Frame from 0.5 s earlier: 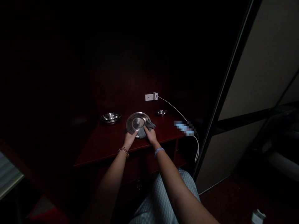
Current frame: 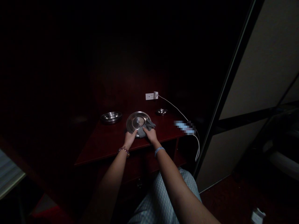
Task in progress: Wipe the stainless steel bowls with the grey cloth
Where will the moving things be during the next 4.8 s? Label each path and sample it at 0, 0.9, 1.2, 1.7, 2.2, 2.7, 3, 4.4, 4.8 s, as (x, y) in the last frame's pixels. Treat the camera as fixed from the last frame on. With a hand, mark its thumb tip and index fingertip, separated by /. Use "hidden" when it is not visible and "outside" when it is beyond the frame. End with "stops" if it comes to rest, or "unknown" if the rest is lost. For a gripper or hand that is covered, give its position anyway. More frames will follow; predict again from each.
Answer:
grey cloth: (146, 128) (146, 129) (145, 129) (146, 129) (145, 129) (140, 132) (143, 135) (140, 130) (137, 125)
right hand: (143, 127)/(143, 126) (144, 127)/(143, 126) (144, 127)/(143, 126) (143, 127)/(143, 125) (142, 127)/(142, 125) (150, 124)/(147, 126) (174, 119)/(172, 120) (151, 124)/(145, 127) (141, 126)/(137, 132)

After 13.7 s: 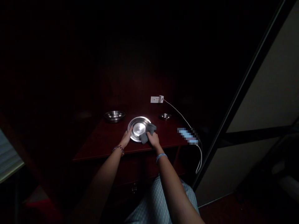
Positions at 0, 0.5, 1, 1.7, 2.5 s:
left hand: (132, 126)/(134, 127) (138, 128)/(137, 125) (143, 134)/(143, 129) (141, 132)/(140, 128) (138, 132)/(139, 129)

